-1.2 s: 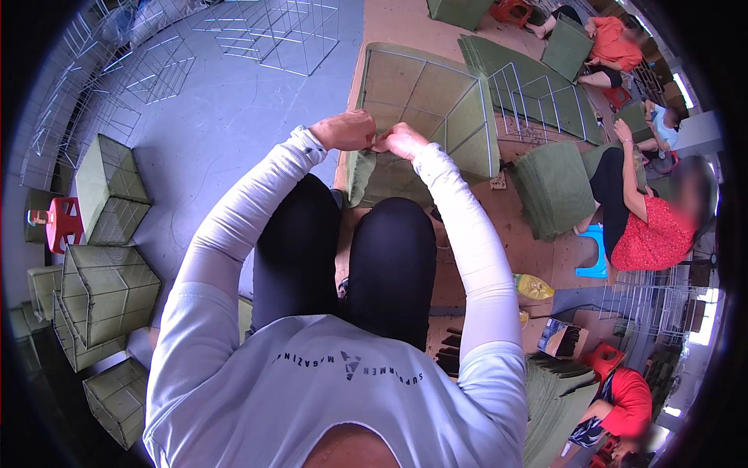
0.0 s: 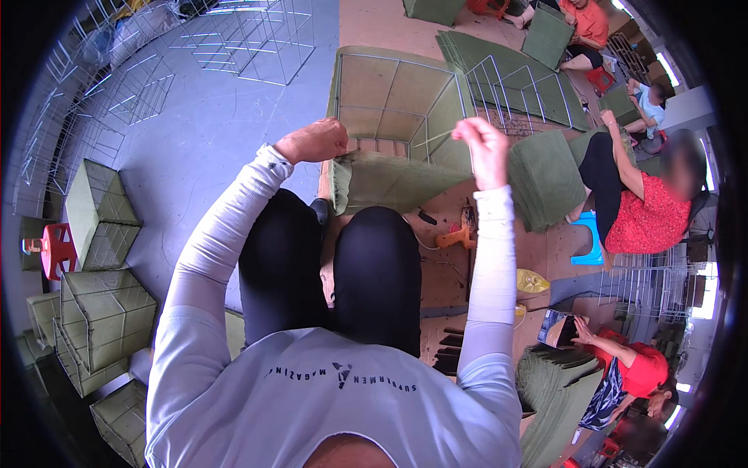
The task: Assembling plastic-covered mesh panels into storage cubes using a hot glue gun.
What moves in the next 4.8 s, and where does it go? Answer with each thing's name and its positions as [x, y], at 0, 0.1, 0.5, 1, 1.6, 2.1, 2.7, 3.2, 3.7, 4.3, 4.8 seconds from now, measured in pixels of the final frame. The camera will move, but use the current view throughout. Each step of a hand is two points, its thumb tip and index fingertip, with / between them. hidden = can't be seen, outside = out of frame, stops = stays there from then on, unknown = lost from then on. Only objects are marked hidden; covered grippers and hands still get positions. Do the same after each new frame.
green fabric-covered wire cube: [400, 129] [399, 130] [404, 131] [392, 131] [398, 131] [409, 132] [391, 119] [398, 116] [388, 118] stops
left hand: [338, 152]/[336, 150] [338, 151]/[336, 150] [337, 151]/[334, 149] [330, 152]/[325, 151] [332, 149]/[329, 147] [339, 146]/[336, 143] [327, 153]/[326, 151] [339, 146]/[336, 145] [350, 144]/[347, 143] stops
right hand: [458, 123]/[454, 126] [504, 127]/[494, 128] [601, 230]/[595, 237] [445, 337]/[446, 332] [447, 234]/[452, 238] [468, 237]/[465, 241] [433, 240]/[440, 254] [475, 164]/[475, 158] [357, 147]/[360, 147] [350, 153]/[363, 143] [381, 141]/[384, 135]

